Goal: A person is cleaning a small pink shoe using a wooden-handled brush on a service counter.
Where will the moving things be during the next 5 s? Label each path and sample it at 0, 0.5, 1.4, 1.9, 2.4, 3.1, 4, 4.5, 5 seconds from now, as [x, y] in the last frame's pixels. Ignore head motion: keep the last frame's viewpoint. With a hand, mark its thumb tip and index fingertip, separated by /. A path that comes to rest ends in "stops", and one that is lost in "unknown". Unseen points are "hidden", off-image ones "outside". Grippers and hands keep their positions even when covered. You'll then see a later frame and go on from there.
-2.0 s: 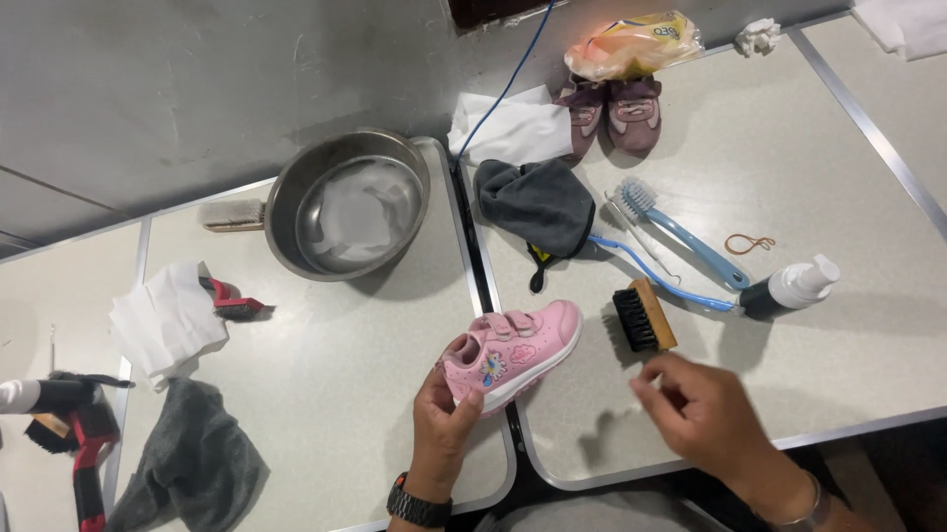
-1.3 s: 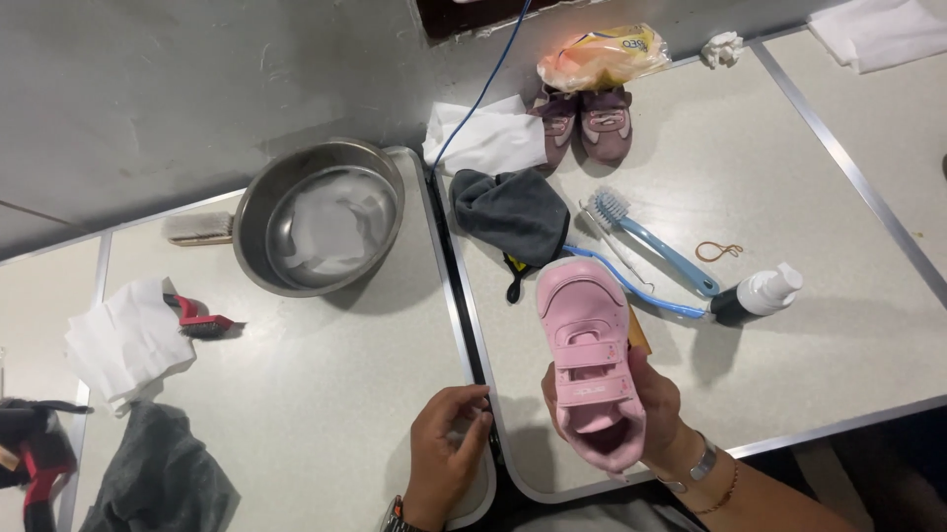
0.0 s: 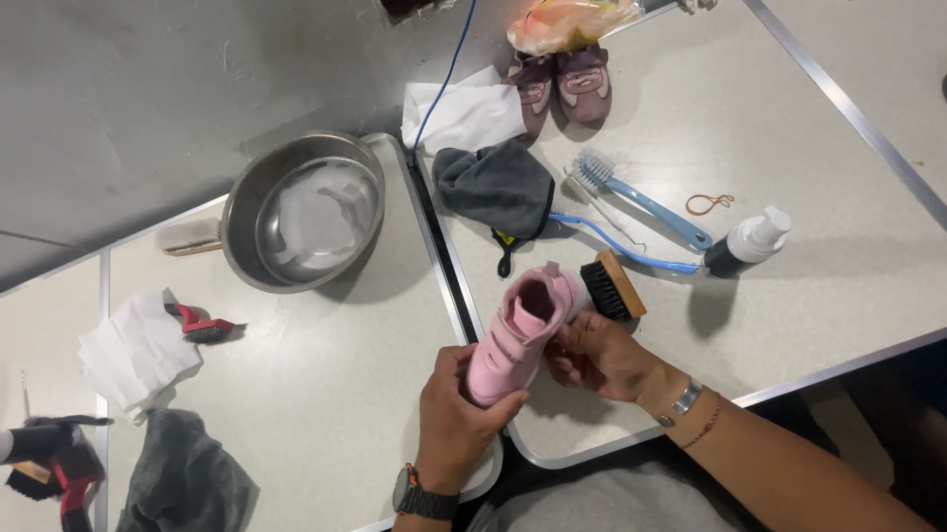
small pink sneaker: [521, 334] [467, 303] [469, 307] [468, 305] [470, 305] [477, 315] [456, 309] [467, 315] [481, 329]
wooden brush with black bristles: [613, 287] [613, 287] [613, 287] [613, 287] [613, 287] [613, 287] [613, 287] [613, 287] [593, 306]
left hand: [527, 397]/[481, 354] [495, 347]/[443, 302] [506, 349]/[440, 304] [504, 349]/[441, 301] [505, 349]/[443, 302] [454, 351]/[453, 319] [397, 343]/[423, 370] [458, 366]/[429, 336] [452, 373]/[436, 347]
right hand: [559, 331]/[566, 355] [517, 329]/[507, 284] [513, 353]/[476, 309] [511, 344]/[480, 307] [520, 361]/[489, 320] [569, 366]/[541, 329] [564, 368]/[536, 349] [564, 370]/[538, 352] [590, 331]/[607, 299]

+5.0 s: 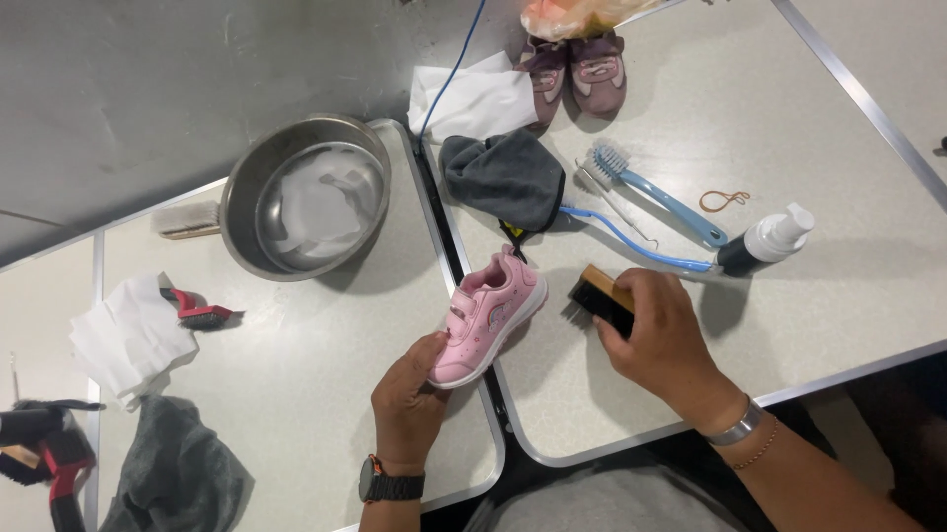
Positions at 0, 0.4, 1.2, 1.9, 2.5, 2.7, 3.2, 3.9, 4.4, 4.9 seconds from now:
small pink sneaker: [487, 319] [490, 319] [479, 318] [484, 340] [503, 324] [497, 327] [503, 345] stops
wooden brush with black bristles: [604, 299] [612, 294] [511, 261] [641, 311] [592, 282] [558, 317] [587, 398] [584, 288] [592, 405] [587, 386]
left hand: [456, 363]/[441, 336] [470, 373]/[454, 347] [471, 375]/[456, 346] [410, 401]/[434, 336] [518, 352]/[495, 313] [512, 350]/[503, 319] [511, 372]/[496, 328] [509, 381]/[500, 327] stops
right hand: [598, 325]/[618, 292] [590, 328]/[602, 276] [518, 264]/[510, 226] [661, 321]/[652, 275] [601, 292]/[605, 239] [563, 331]/[554, 272] [599, 417]/[549, 361] [578, 308]/[594, 250] [603, 423]/[565, 373] [598, 402]/[571, 349]

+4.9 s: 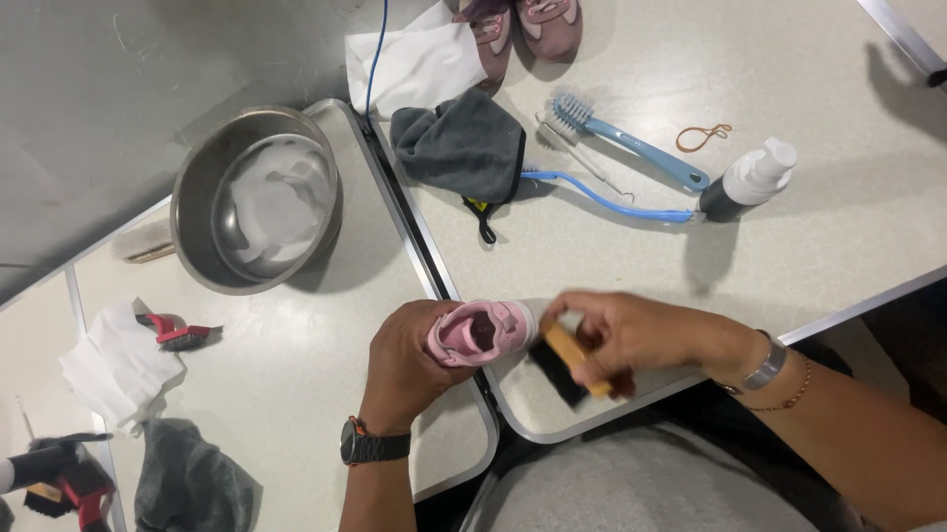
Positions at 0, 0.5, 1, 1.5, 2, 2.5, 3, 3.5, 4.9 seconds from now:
small pink sneaker: [479, 332] [481, 328] [477, 331] [475, 325] [462, 310] [441, 296] [437, 296] stops
wooden brush with black bristles: [567, 362] [557, 258] [538, 272] [561, 252] [536, 289] [547, 277] [507, 257] [486, 340] [489, 316]
left hand: [488, 365]/[469, 309] [490, 363]/[469, 307] [491, 366]/[471, 311] [491, 360]/[467, 306] [477, 341]/[460, 287] [450, 321]/[442, 272] stops
right hand: [578, 379]/[549, 324] [558, 279]/[572, 221] [541, 291]/[545, 227] [559, 271]/[554, 229] [538, 322]/[519, 263] [557, 322]/[529, 260] [504, 318]/[515, 236] [496, 396]/[476, 325] [494, 377]/[482, 304]

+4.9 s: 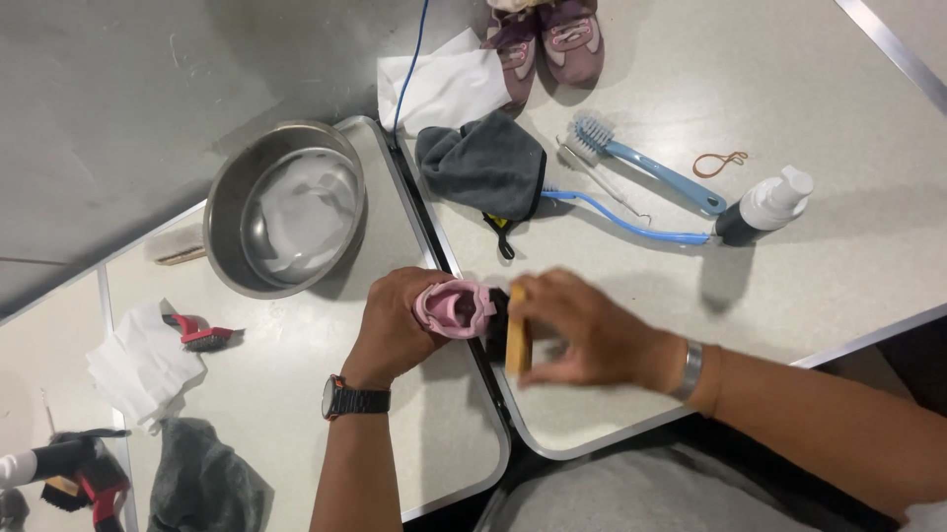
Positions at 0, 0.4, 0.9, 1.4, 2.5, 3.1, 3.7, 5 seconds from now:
wooden brush with black bristles: [512, 328] [522, 398] [548, 346] [535, 362] [472, 292] [466, 340] [473, 385] [472, 369]
left hand: [473, 329]/[464, 285] [424, 305]/[454, 268] [447, 330]/[419, 253] [432, 341]/[430, 275] [418, 336]/[428, 276] stops
right hand: [514, 388]/[506, 315] [537, 459]/[514, 382] [566, 398]/[544, 326] [558, 408]/[528, 337] [478, 342]/[474, 265] [477, 406]/[459, 323] [488, 440]/[461, 364] [497, 432]/[462, 348]

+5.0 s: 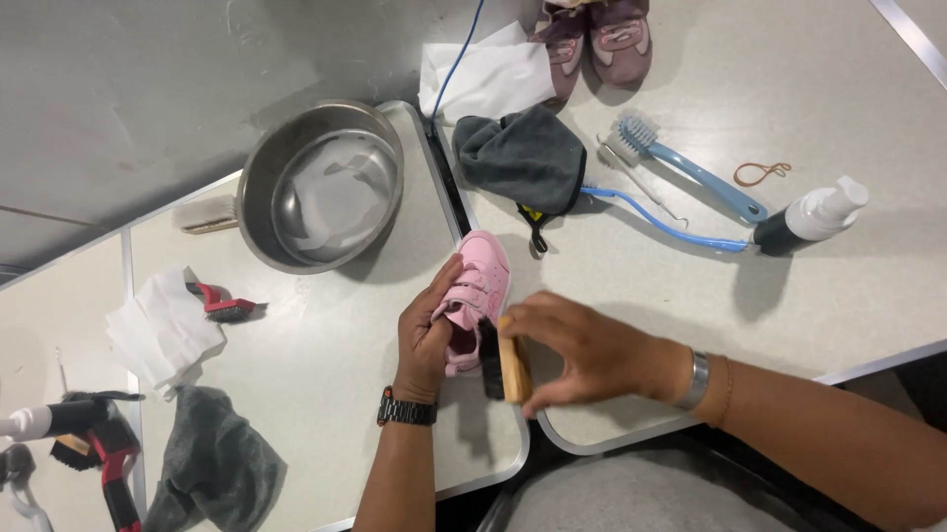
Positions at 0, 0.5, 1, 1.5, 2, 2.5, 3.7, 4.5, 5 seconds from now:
small pink sneaker: [473, 300] [471, 301] [472, 302] [476, 305] [480, 314] [477, 307] [487, 314] [495, 315] [498, 313]
wooden brush with black bristles: [505, 359] [511, 364] [511, 314] [548, 382] [596, 344] [567, 271] [546, 268] [538, 280] [511, 354]
left hand: [442, 324]/[461, 264] [444, 322]/[459, 263] [445, 326]/[462, 266] [449, 321]/[464, 275] [472, 384]/[433, 292] [473, 357]/[450, 302] [492, 358]/[452, 324] [483, 372]/[471, 325] [479, 365]/[470, 324]
right hand: [526, 423]/[496, 337] [525, 412]/[502, 350] [519, 370]/[500, 300] [562, 433]/[540, 363] [607, 396]/[598, 315] [567, 324]/[583, 245] [542, 323]/[557, 240] [527, 329]/[543, 247] [512, 424]/[499, 329]

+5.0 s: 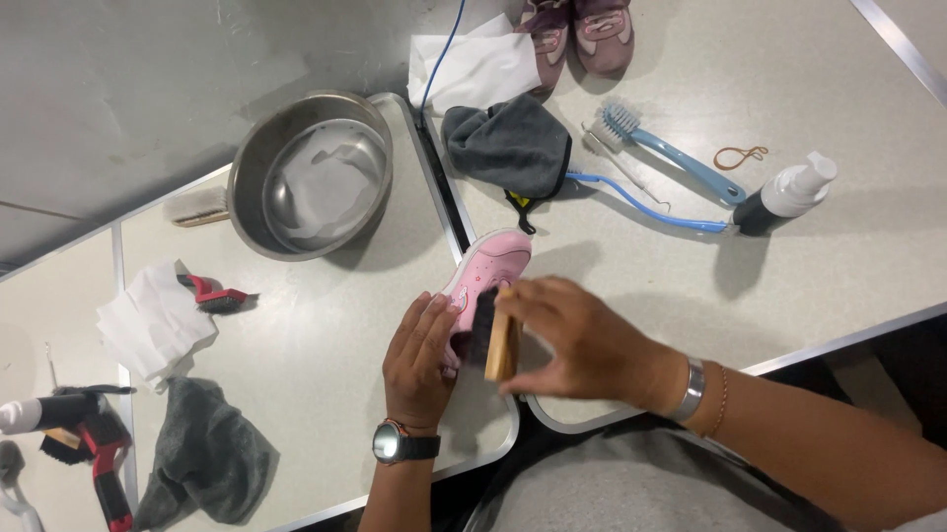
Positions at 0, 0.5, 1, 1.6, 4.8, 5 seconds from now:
small pink sneaker: [482, 296] [477, 290] [474, 289] [466, 284] [447, 281] [447, 281]
wooden brush with black bristles: [494, 332] [515, 296] [527, 258] [515, 276] [581, 301] [582, 299]
left hand: [463, 345]/[455, 306] [472, 344]/[445, 299] [474, 334]/[445, 299] [468, 323]/[429, 294] [575, 493]/[608, 469] [484, 420]/[521, 403]
right hand: [495, 400]/[482, 307] [509, 348]/[513, 270] [517, 314]/[529, 236] [505, 326]/[513, 247] [587, 343]/[585, 269] [587, 348]/[586, 266]

